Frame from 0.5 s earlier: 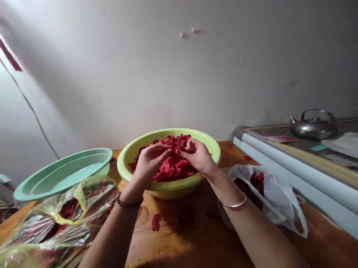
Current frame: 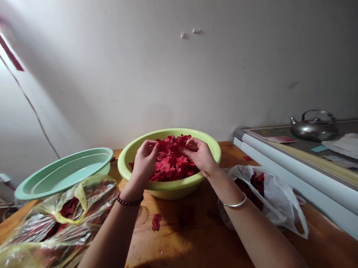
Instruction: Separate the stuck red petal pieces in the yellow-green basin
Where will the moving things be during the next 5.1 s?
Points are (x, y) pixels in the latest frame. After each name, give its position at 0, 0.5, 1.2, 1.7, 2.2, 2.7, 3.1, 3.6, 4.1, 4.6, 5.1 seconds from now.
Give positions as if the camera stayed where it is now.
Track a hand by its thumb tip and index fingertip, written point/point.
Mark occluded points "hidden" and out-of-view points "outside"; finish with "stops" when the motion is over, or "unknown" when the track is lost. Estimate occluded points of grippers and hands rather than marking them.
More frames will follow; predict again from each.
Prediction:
clump of red fabric petals: (182, 147) (183, 148) (174, 150) (171, 151) (182, 148) (195, 138) hidden hidden hidden hidden hidden
dark red stack of petals: (186, 217) (186, 217) (186, 217) (186, 217) (186, 217) (186, 217) (186, 217) (185, 197) (184, 178) (182, 160) (177, 150)
left hand: (164, 143)/(160, 147) (166, 145)/(154, 146) (174, 153)/(172, 152) (172, 157)/(170, 148) (170, 153)/(163, 146) (160, 148)/(155, 143) (180, 161)/(177, 162) (194, 225)/(201, 218) (207, 203)/(209, 203) (171, 165)/(185, 176) (178, 154)/(172, 146)
right hand: (175, 149)/(187, 147) (175, 150)/(192, 147) (174, 152)/(183, 145) (176, 149)/(178, 143) (175, 151)/(183, 143) (190, 139)/(195, 137) (194, 138)/(196, 130) (193, 138)/(192, 134) (191, 140)/(190, 137) (191, 133)/(184, 142) (175, 151)/(185, 143)

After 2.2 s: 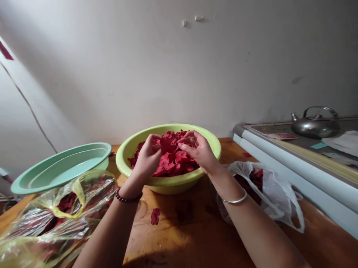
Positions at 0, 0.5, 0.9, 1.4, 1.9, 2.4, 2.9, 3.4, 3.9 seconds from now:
clump of red fabric petals: (182, 143) (195, 134) hidden hidden hidden hidden hidden hidden hidden
dark red stack of petals: (184, 211) (184, 211) (184, 211) (183, 193) (183, 174) (182, 155) (177, 145) (178, 141) (175, 144)
left hand: (169, 148)/(163, 141) (159, 143)/(154, 138) (180, 156)/(176, 157) (192, 219)/(200, 212) (206, 198)/(208, 198) (171, 161)/(185, 172) (177, 149)/(172, 141) (175, 145)/(175, 143) (173, 146)/(174, 143)
right hand: (175, 146)/(183, 138) (190, 134)/(196, 132) (195, 133)/(197, 126) (193, 133)/(192, 129) (191, 135)/(190, 132) (192, 128)/(184, 137) (175, 146)/(185, 138) (174, 146)/(192, 144) (174, 145)/(176, 139)

